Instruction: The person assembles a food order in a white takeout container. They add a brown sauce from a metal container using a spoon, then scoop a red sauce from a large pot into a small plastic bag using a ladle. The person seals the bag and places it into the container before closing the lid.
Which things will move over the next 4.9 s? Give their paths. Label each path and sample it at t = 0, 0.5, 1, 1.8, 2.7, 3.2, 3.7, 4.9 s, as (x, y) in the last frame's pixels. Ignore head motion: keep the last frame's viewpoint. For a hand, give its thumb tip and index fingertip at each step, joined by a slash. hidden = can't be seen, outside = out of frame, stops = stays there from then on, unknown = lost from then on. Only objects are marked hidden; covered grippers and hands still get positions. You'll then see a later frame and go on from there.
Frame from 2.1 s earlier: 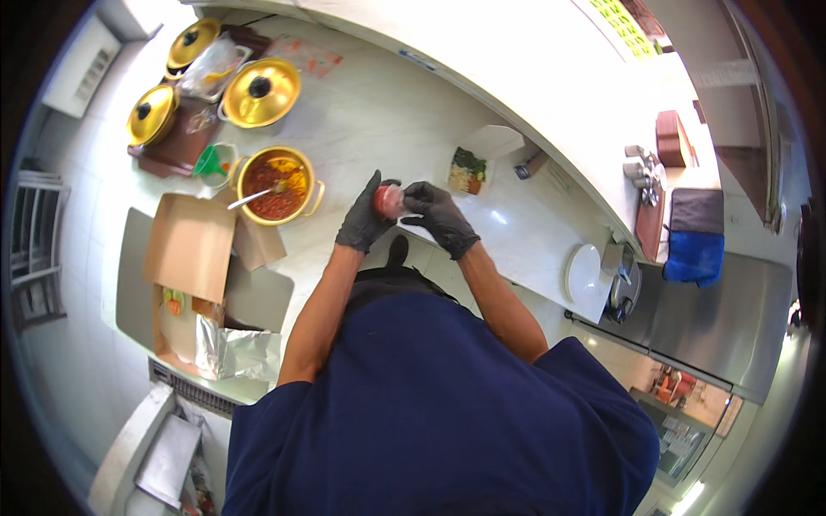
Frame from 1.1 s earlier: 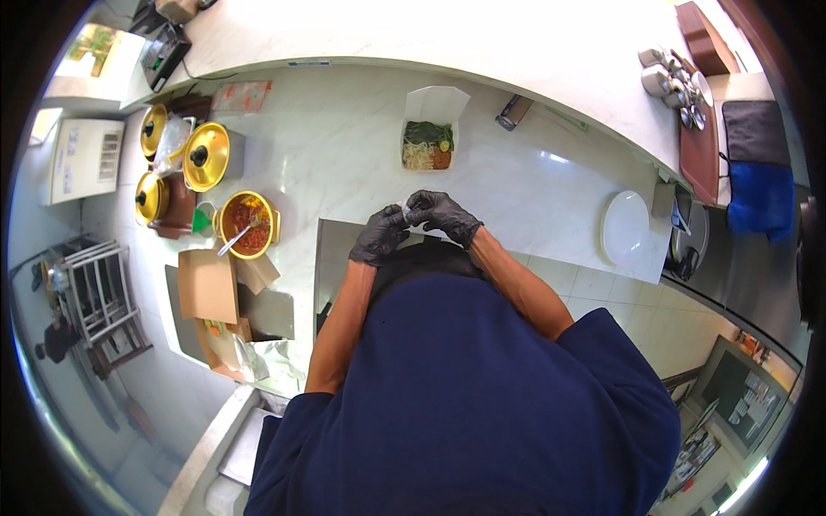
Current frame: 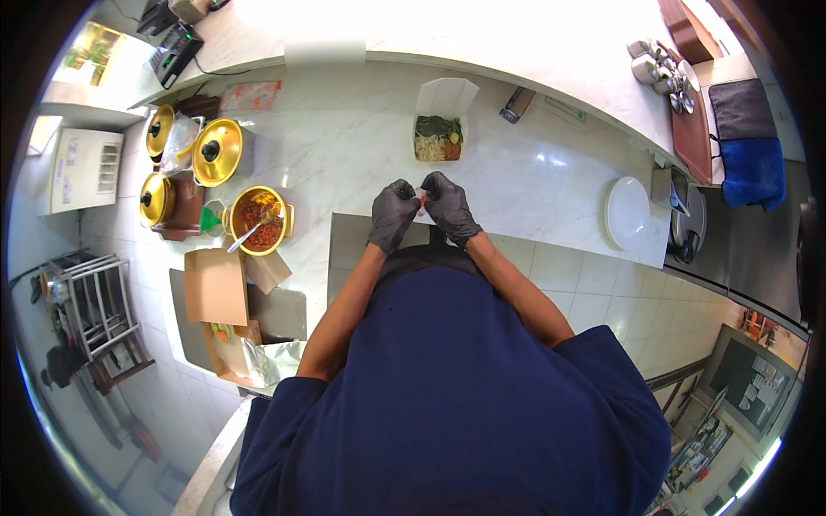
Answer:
small plastic bag of red sauce: (421, 199) (418, 205) (420, 198) (422, 188) (418, 193) (409, 98) (391, 80) (389, 122)
left hand: (418, 199)/(409, 199) (416, 193)/(407, 194) (422, 190)/(413, 188) (421, 187)/(410, 184) (406, 183)/(404, 168) (443, 80)/(442, 93) (431, 30)/(425, 66) (410, 73)/(418, 91)
right hand: (420, 198)/(426, 189) (421, 198)/(415, 185) (425, 190)/(425, 185) (434, 183)/(428, 181) (423, 192)/(416, 182) outside unknown

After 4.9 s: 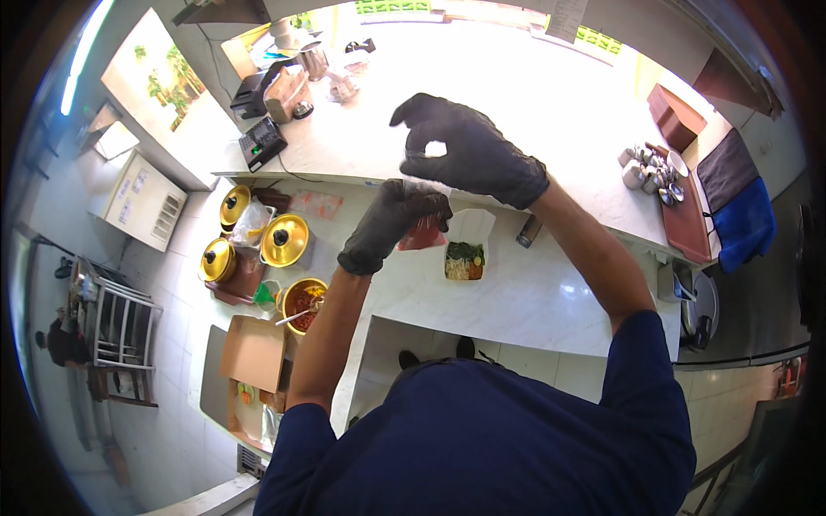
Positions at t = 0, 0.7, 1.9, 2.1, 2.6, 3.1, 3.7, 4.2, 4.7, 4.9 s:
small plastic bag of red sauce: (423, 230) (433, 200) (431, 183) (426, 185) (425, 192) (428, 226) (409, 332) (420, 321) (430, 310) (430, 313)
left hand: (437, 200)/(442, 212) (426, 155)/(452, 137) (426, 149)/(441, 142) (417, 140)/(437, 143) (409, 157)/(416, 149) (409, 199)/(416, 196) (420, 311)/(419, 320) (428, 310)/(426, 315) (434, 304)/(432, 307) (435, 313)/(433, 314)
right hand: (415, 155)/(420, 146) (407, 130)/(390, 122) (478, 114)/(483, 80) (447, 191)/(450, 153) (426, 203)/(434, 176) (430, 240)/(439, 212) (432, 326)/(429, 319) (433, 309)/(432, 302) (439, 290)/(433, 290) (450, 309)/(449, 308)

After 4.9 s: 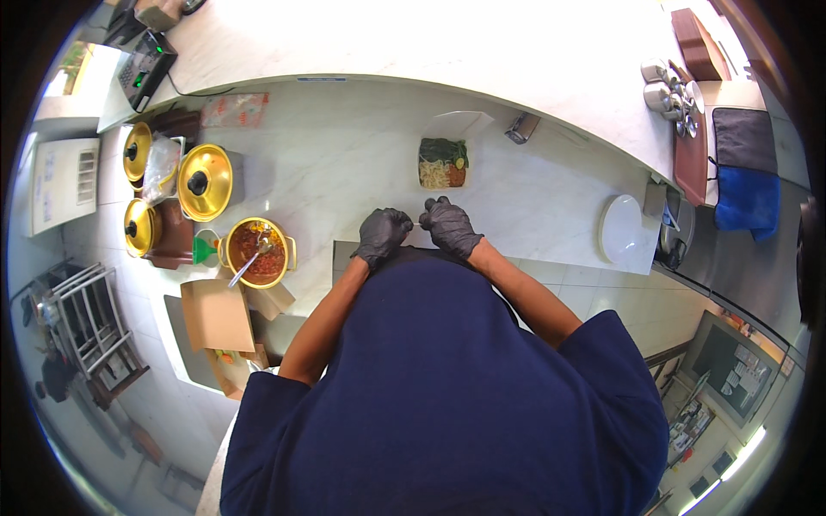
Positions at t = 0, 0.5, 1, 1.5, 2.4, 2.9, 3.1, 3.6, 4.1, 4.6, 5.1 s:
left hand: (410, 228)/(406, 227) (409, 227)/(409, 226) (391, 211)/(389, 209) (391, 214)/(394, 214) (398, 215)/(397, 214) (394, 213)/(394, 210) (393, 213)/(397, 209) (394, 211)/(393, 212) (391, 211)/(391, 211) (403, 220)/(399, 215) (409, 218)/(406, 212)
right hand: (428, 223)/(426, 220) (413, 221)/(409, 216) (400, 218)/(398, 214) (400, 219)/(399, 212) (401, 215)/(401, 212) (399, 214)/(400, 207) (400, 213)/(400, 206) (401, 214)/(400, 208) (398, 217)/(396, 195) (404, 210)/(406, 198) (413, 208)/(419, 202)

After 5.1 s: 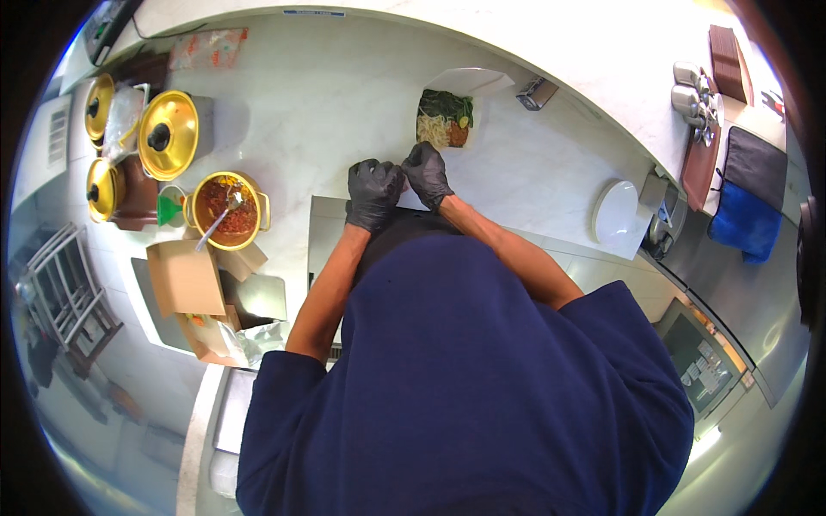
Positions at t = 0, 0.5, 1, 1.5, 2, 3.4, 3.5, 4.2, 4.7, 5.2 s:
small plastic bag of red sauce: (397, 185) (405, 187) (424, 149) (445, 111) (448, 110) (439, 101) (439, 101) (446, 102) (449, 101) (454, 105)
left hand: (399, 175)/(396, 169) (400, 181)/(397, 174) (395, 179)/(390, 175) (430, 100)/(428, 101) (438, 104)/(437, 98) (416, 107)/(419, 103) (416, 107)/(419, 103) (356, 192)/(348, 188) (436, 104)/(431, 93) (423, 109)/(411, 106)
right hand: (403, 163)/(410, 157) (409, 180)/(406, 174) (397, 182)/(401, 175) (456, 123)/(459, 96) (453, 126)/(462, 102) (449, 117)/(453, 98) (450, 117)/(454, 98) (509, 208)/(505, 204) (459, 101)/(461, 102) (487, 119)/(486, 122)

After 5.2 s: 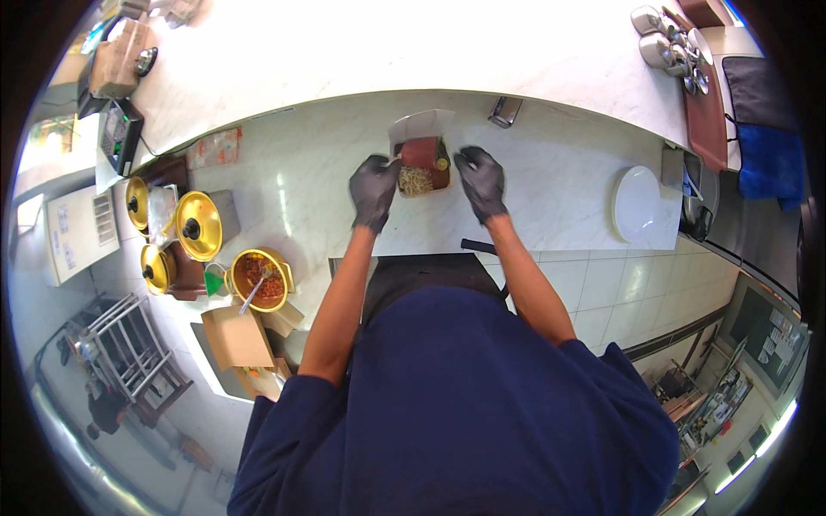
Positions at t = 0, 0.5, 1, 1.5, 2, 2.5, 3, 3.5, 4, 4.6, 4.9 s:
white takeout container: (421, 165) (421, 165) (421, 166) (418, 164) (420, 165) (420, 164) (427, 171) (430, 173) (426, 165) (427, 162) (402, 186)
left hand: (396, 163)/(389, 162) (360, 210)/(348, 197) (405, 130)/(405, 103) (397, 145)/(412, 112) (400, 118)/(400, 115) (406, 148)/(392, 119) (386, 173)/(411, 156) (399, 198)/(405, 153) (403, 191)/(402, 181) (411, 161)/(400, 139) (386, 207)/(369, 167)
right hand: (456, 154)/(461, 155) (465, 165)/(481, 136) (441, 130)/(433, 97) (429, 124)/(427, 103) (426, 116)/(426, 114) (442, 144)/(447, 121) (460, 169)/(458, 155) (449, 187)/(460, 165) (427, 194)/(428, 166) (424, 193)/(427, 158) (407, 222)/(403, 184)

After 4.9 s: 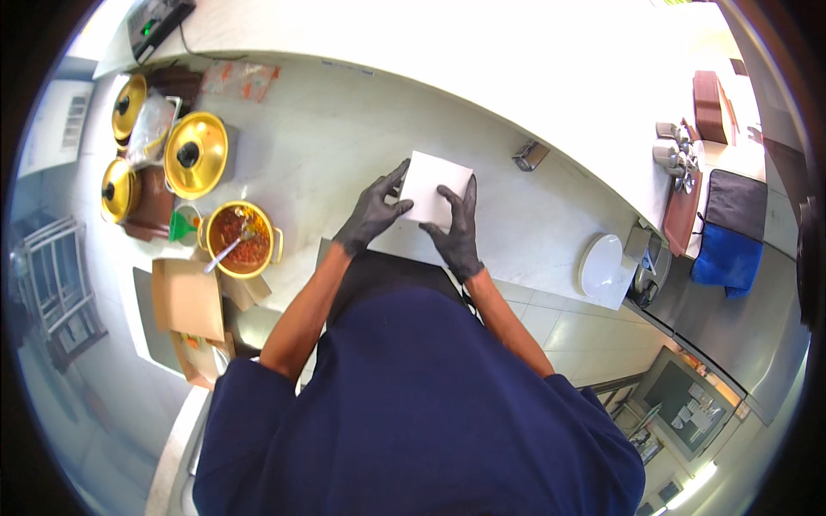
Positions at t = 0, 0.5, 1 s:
white takeout container: (435, 190) (471, 63) outside
left hand: (410, 204)/(405, 160) (458, 45)/(437, 22) (328, 320)/(326, 314)
right hand: (424, 224)/(441, 188) (489, 57)/(497, 32) (422, 240)/(415, 208)

